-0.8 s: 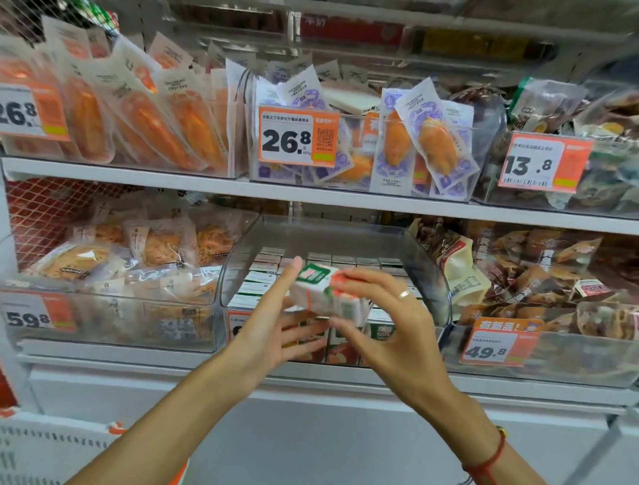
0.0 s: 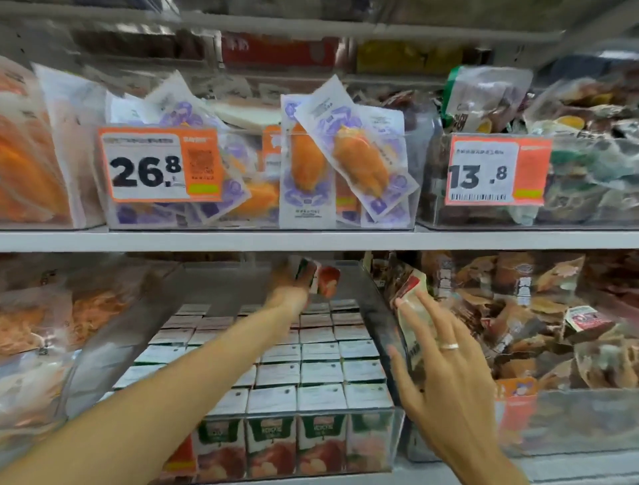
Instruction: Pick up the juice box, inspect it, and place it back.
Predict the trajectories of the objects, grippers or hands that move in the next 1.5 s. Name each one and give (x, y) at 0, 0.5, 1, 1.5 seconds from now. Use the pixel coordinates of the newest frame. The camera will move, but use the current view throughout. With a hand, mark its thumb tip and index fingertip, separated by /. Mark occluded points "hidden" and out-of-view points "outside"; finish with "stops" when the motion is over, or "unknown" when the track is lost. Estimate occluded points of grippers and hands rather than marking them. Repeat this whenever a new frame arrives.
small green and white juice box: (316, 277) (331, 285) (343, 295) (344, 296)
left hand: (313, 265)/(299, 263) (343, 292)/(338, 270) (347, 300)/(348, 290) (339, 293)/(348, 287)

